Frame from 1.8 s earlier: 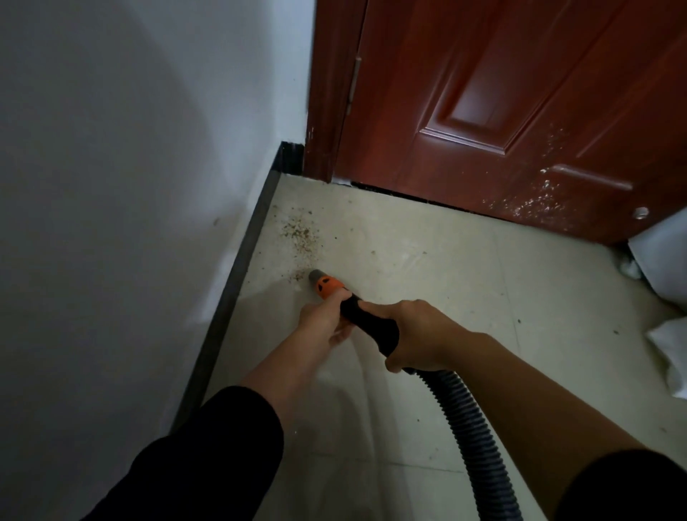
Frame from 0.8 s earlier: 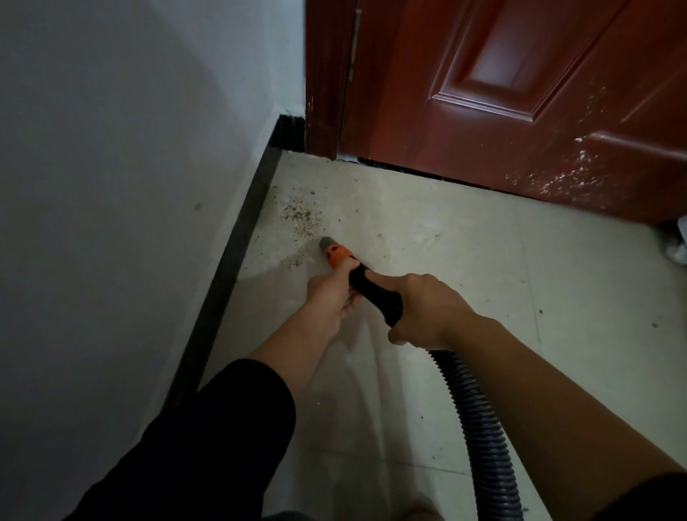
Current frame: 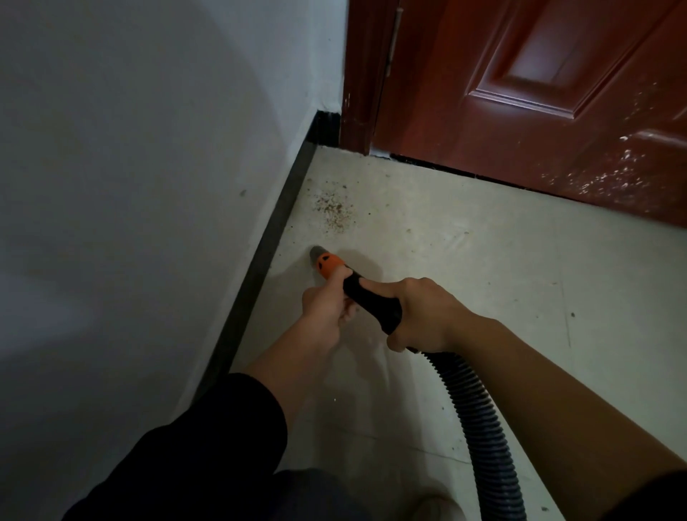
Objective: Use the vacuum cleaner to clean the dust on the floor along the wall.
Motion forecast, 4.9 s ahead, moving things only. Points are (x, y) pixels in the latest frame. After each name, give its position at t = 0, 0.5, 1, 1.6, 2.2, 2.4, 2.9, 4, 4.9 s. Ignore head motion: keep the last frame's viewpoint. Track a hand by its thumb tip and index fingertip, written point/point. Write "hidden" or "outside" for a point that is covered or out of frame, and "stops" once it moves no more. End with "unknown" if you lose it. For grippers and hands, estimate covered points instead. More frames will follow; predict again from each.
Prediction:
black vacuum hose with orange-collared nozzle: (375, 302) (354, 316) (335, 315) (332, 290) (335, 281) (356, 289) (376, 294) (387, 278) (348, 269)
left hand: (348, 271)/(354, 290) (327, 284)/(335, 299) (310, 281)/(312, 298) (309, 257)/(318, 276) (318, 250)/(325, 268) (339, 254)/(346, 273) (361, 259)/(365, 277) (373, 243)/(375, 259) (338, 232)/(340, 254)
right hand: (392, 340)/(347, 276) (374, 355)/(322, 291) (351, 352)/(302, 288) (341, 322)/(304, 261) (339, 311)/(312, 249) (360, 320)/(333, 253) (382, 324)/(359, 256) (392, 302)/(369, 240) (352, 298)/(331, 234)

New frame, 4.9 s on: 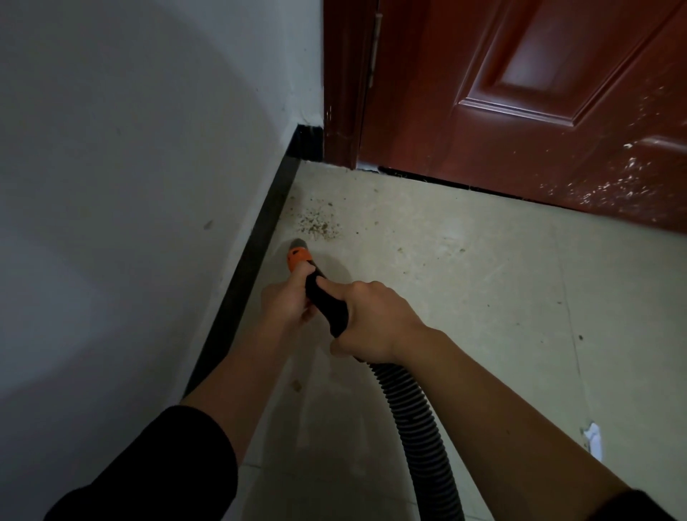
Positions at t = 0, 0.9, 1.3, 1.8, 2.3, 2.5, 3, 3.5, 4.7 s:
black vacuum hose with orange-collared nozzle: (328, 305) (404, 281) (428, 266) (411, 233) (399, 230) (408, 247) (381, 264) (353, 273) (322, 284)
left hand: (317, 263)/(321, 285) (384, 247)/(384, 265) (407, 235)/(406, 252) (390, 207)/(394, 224) (377, 205)/(380, 220) (384, 219)/(386, 236) (357, 236)/(357, 252) (333, 236)/(335, 258) (300, 247)/(303, 264)
right hand: (333, 342)/(307, 267) (416, 320)/(385, 247) (443, 301)/(410, 231) (426, 263)/(395, 204) (409, 258)/(379, 201) (418, 280)/(384, 215) (390, 297)/(359, 230) (362, 306)/(334, 237) (325, 317)/(296, 245)

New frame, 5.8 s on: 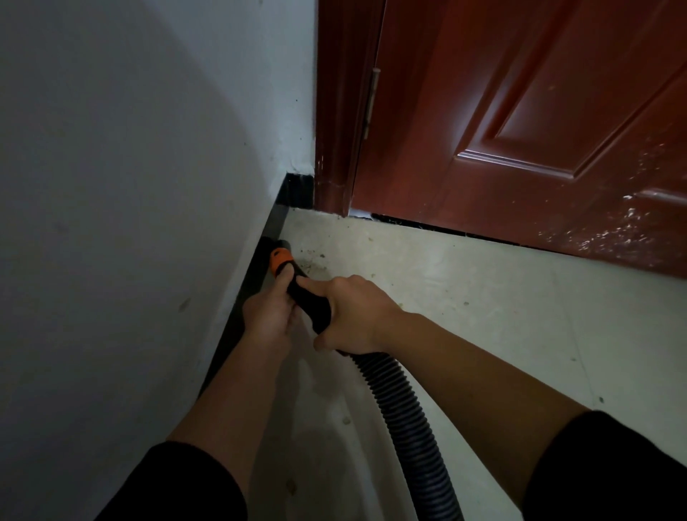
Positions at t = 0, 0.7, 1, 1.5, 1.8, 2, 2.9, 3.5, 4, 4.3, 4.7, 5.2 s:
black vacuum hose with orange-collared nozzle: (312, 305) (339, 325) (339, 311) (333, 301) (351, 290) (361, 281) (386, 289) (337, 268) (329, 272) (336, 294) (334, 337) (350, 381)
left hand: (296, 269)/(302, 287) (333, 278)/(335, 302) (330, 276)/(331, 287) (321, 274)/(324, 282) (339, 262)/(341, 271) (349, 251)/(351, 263) (376, 258)/(374, 268) (323, 240)/(324, 249) (312, 244)/(314, 253) (319, 264)/(324, 277) (312, 301)/(314, 313) (325, 342)/(329, 349)
right hand: (314, 337)/(289, 269) (340, 360)/(322, 298) (337, 348)/(326, 282) (331, 335)/(320, 272) (349, 318)/(336, 253) (358, 311)/(350, 244) (381, 320)/(376, 257) (336, 296)/(326, 233) (331, 300)/(316, 237) (339, 328)/(320, 257) (342, 378)/(312, 300) (361, 434)/(327, 345)

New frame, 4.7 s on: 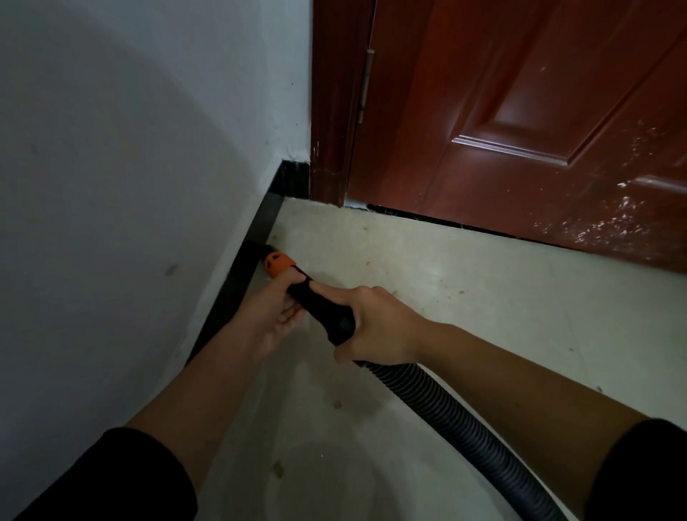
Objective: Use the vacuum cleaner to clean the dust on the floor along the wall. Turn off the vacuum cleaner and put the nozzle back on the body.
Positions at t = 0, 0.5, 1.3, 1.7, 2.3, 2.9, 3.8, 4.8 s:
black vacuum hose with orange-collared nozzle: (325, 312) (340, 356) (438, 448) (470, 468) (354, 490) (585, 463) hidden hidden
left hand: (304, 277)/(305, 287) (317, 318)/(321, 326) (407, 400)/(406, 416) (428, 407)/(424, 418) (323, 438)/(325, 453) (498, 341)/(433, 347) unknown
right hand: (332, 352)/(304, 274) (351, 406)/(317, 316) (475, 506)/(420, 385) outside/(447, 387) outside/(327, 412) outside/(480, 297) unknown

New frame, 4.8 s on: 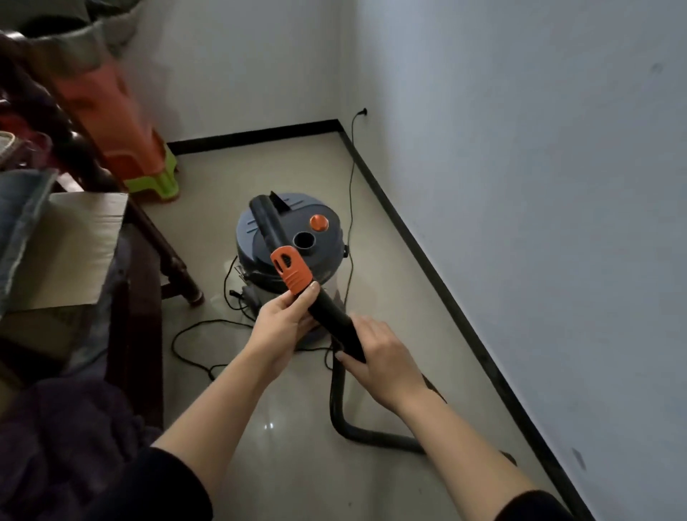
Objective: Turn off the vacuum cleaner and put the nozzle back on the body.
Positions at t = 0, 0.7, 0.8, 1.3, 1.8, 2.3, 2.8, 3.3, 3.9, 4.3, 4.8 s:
black vacuum hose with orange-collared nozzle: (334, 320) (266, 250) (263, 251) (260, 251) (266, 247) (280, 225) (273, 198) (267, 197) (286, 189) (307, 177) (316, 170)
left hand: (316, 288)/(327, 290) (252, 239)/(261, 244) (250, 238)/(259, 243) (253, 239)/(260, 241) (253, 235)/(261, 239) (257, 202)/(262, 210) (250, 202)/(250, 212) (257, 187)/(254, 208) (264, 200)/(268, 200) (282, 196)/(273, 196) (299, 199)/(294, 184)
right hand: (337, 354)/(346, 312) (272, 235)/(281, 240) (268, 232)/(281, 234) (277, 243)/(279, 233) (276, 235)/(284, 239) (328, 265)/(331, 257) (342, 193)/(335, 183) (288, 204)/(277, 191) (308, 196)/(294, 191) (327, 194)/(314, 180) (350, 177)/(343, 175)

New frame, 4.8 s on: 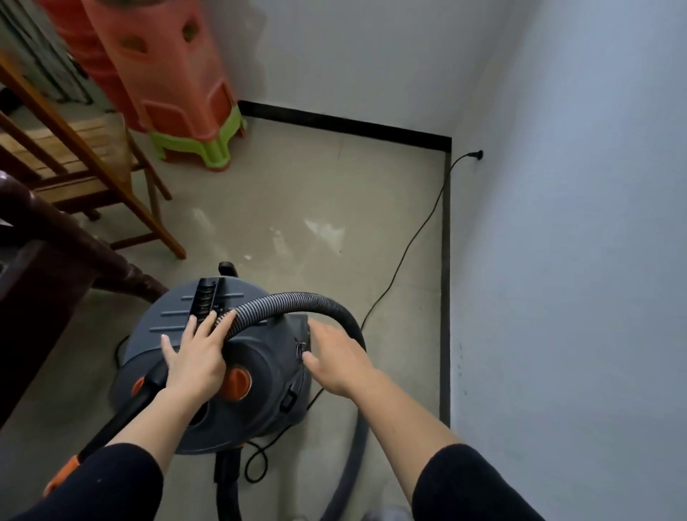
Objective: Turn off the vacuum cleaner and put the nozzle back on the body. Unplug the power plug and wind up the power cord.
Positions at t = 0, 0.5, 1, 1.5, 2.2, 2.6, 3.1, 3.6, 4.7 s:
black vacuum hose with orange-collared nozzle: (255, 310) (252, 304) (188, 313) (204, 322) (257, 280) stops
black power cord with plug: (415, 236) (415, 236) (415, 236) (415, 236) (415, 236) (415, 236) (415, 236) (469, 181) (375, 113)
left hand: (214, 339)/(229, 301) (195, 376)/(215, 315) (141, 334)/(140, 315) (163, 313)/(144, 314) (356, 186)/(344, 186) (419, 155)/(412, 160) (453, 159)/(447, 160) (469, 155)/(469, 160) (372, 23)/(382, 27)
right hand: (305, 349)/(309, 325) (291, 311)/(278, 283) (206, 331)/(210, 309) (236, 346)/(231, 324) (381, 196)/(379, 188) (448, 154)/(450, 155) (483, 151)/(478, 145) (482, 160)/(478, 150) (371, 120)/(370, 127)

